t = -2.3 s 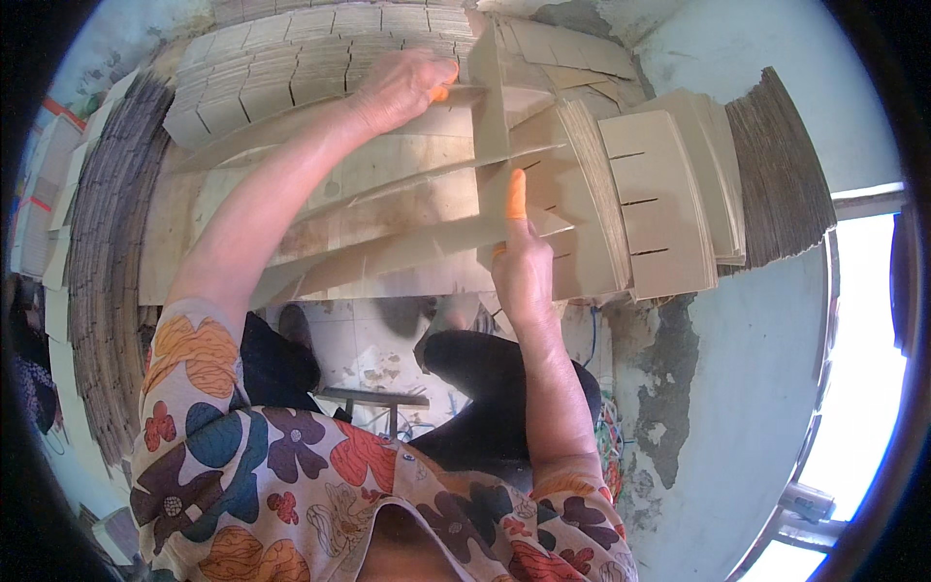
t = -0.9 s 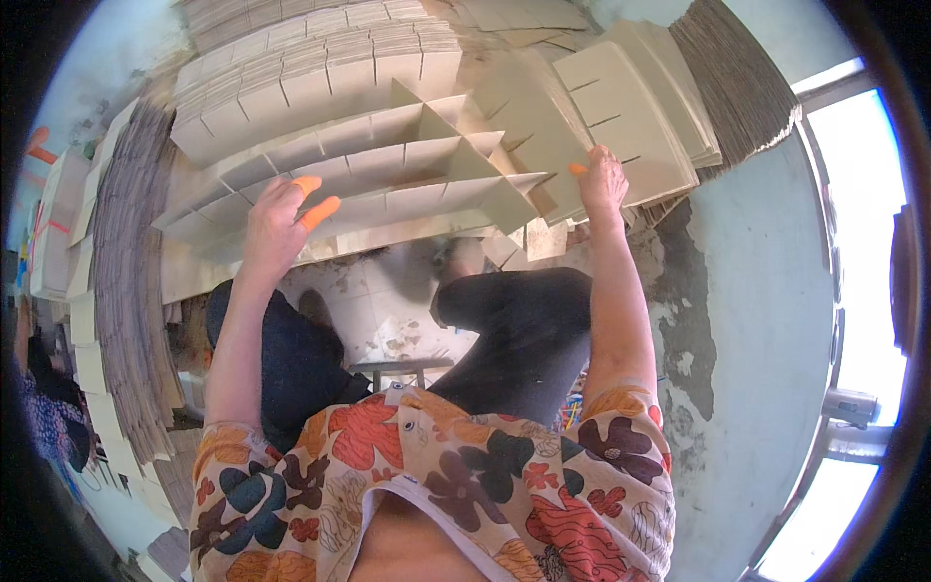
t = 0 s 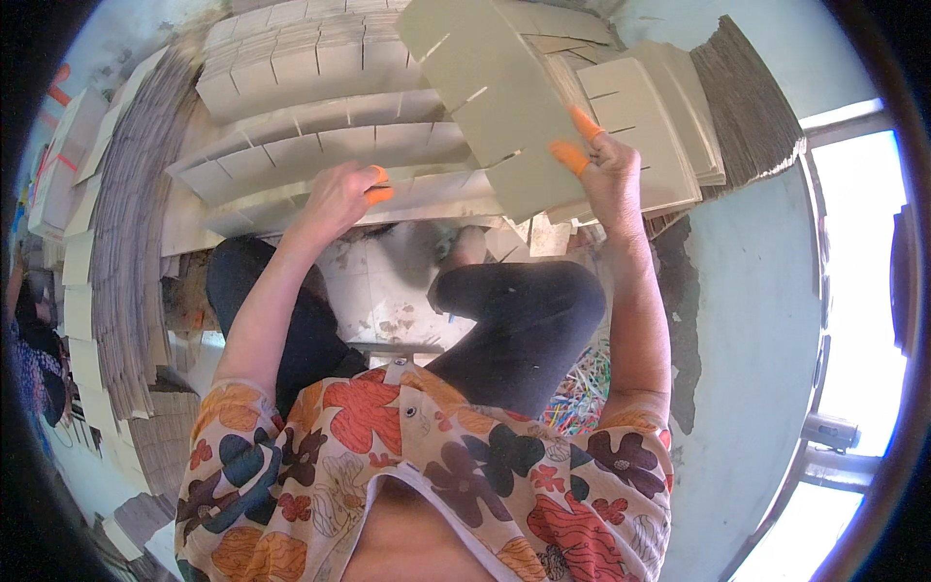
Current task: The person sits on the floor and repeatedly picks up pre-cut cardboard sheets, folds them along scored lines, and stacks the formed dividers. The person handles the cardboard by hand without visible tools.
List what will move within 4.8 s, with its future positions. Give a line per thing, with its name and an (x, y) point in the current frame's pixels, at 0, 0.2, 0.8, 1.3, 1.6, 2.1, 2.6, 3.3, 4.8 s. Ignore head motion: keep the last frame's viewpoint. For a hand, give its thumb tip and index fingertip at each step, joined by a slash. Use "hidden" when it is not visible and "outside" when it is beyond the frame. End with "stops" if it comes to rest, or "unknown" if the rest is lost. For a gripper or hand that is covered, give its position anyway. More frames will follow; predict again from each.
cardboard divider grid: (349, 160) (344, 160) (349, 165) (348, 162) (355, 163) (371, 155) (342, 159) (316, 163) (365, 158)
slotted cardboard sheet: (487, 102) (477, 109) (477, 108) (444, 130) (439, 147) stops
slotted cardboard sheet: hidden hidden hidden (549, 123) (549, 123) (549, 123) (504, 98) (405, 119) (383, 159)
left hand: (387, 192)/(377, 182) (390, 193)/(380, 183) (362, 146)/(358, 135) (366, 149)/(360, 138) (366, 144)/(359, 130) (349, 164)/(336, 146) (372, 201)/(359, 181) (371, 195)/(365, 187) (366, 195)/(363, 186)
right hand: (555, 146)/(572, 110) (533, 155)/(544, 115) (527, 148)/(534, 108) (489, 165)/(479, 134) (504, 164)/(502, 151) (587, 170)/(605, 157) (544, 123)/(555, 87) (457, 137)/(455, 92) (432, 163)/(435, 145)

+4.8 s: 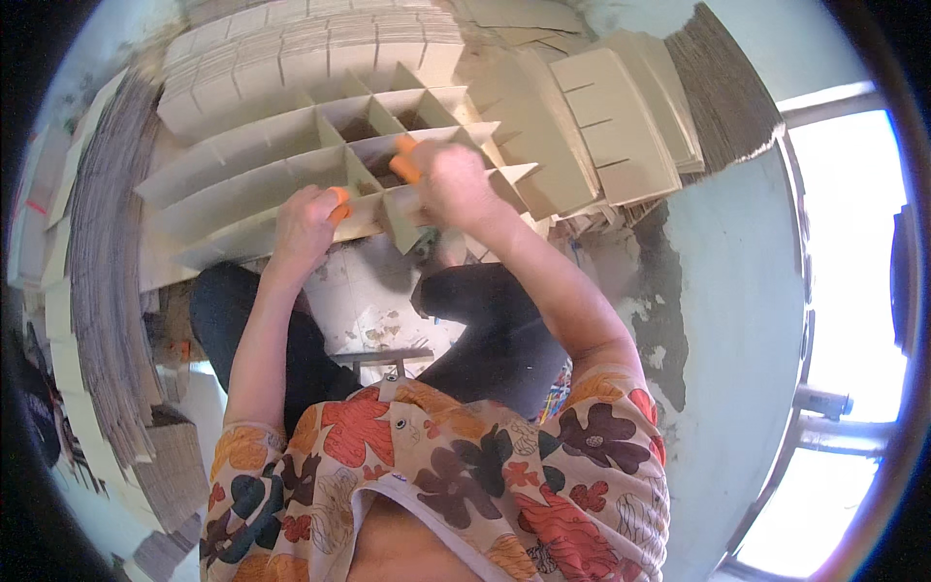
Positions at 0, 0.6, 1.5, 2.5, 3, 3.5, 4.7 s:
cardboard divider grid: (342, 172) (353, 167) (331, 172) (266, 190) (255, 186) (250, 185) (289, 187)
bunch of slotted cardboard sheets: (531, 131) (531, 131) (569, 95) (407, 158) stops
slotted cardboard sheet: hidden hidden hidden (322, 146) (291, 153) (297, 161) (302, 185)
left hand: (345, 211)/(342, 202) (345, 210)/(339, 198) (349, 207)/(345, 195) (304, 221)/(294, 211) stops
right hand: (412, 173)/(413, 153) (554, 167)/(571, 155) (610, 103)/(631, 94) (382, 148)/(379, 86) (342, 150)/(335, 101) (339, 168)/(327, 129) (497, 135)/(503, 138)

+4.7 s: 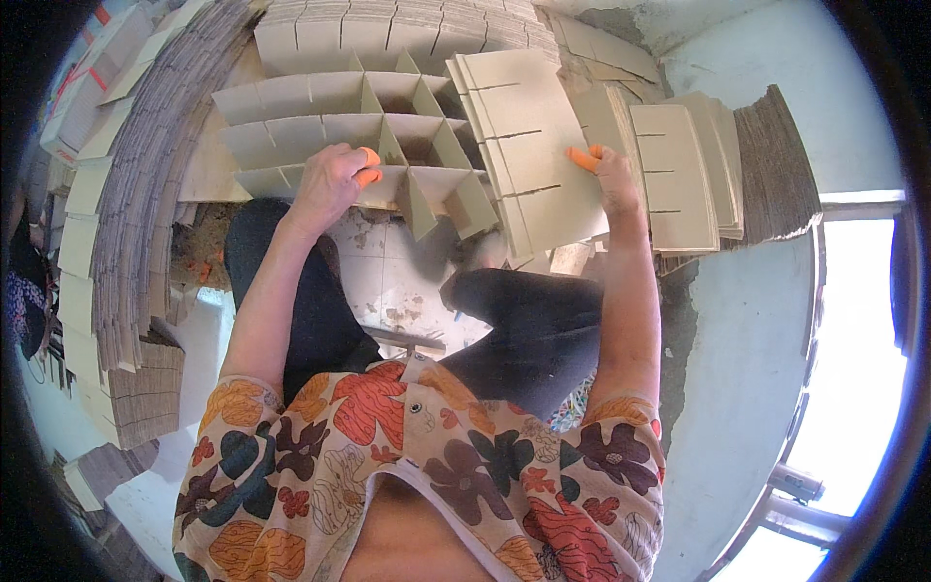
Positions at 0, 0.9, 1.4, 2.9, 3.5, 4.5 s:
cardboard divider grid: (371, 143) (314, 140) (333, 143) (375, 138) (344, 136) (367, 131)
slotted cardboard sheet: (535, 145) (356, 107) (343, 124) (336, 146) (336, 146) hidden
slotted cardboard sheet: hidden (520, 137) (520, 137) (547, 150) (468, 89) (273, 132)
left hand: (375, 177)/(371, 163) (324, 176)/(320, 168) (326, 171)/(323, 162) (321, 173)/(320, 158) (274, 180)/(263, 154) (276, 173)/(274, 162)
right hand: (573, 154)/(576, 159) (388, 93)/(388, 49) (352, 117)/(349, 87) (577, 158)/(579, 159) (524, 81)/(541, 64) (287, 111)/(289, 98)

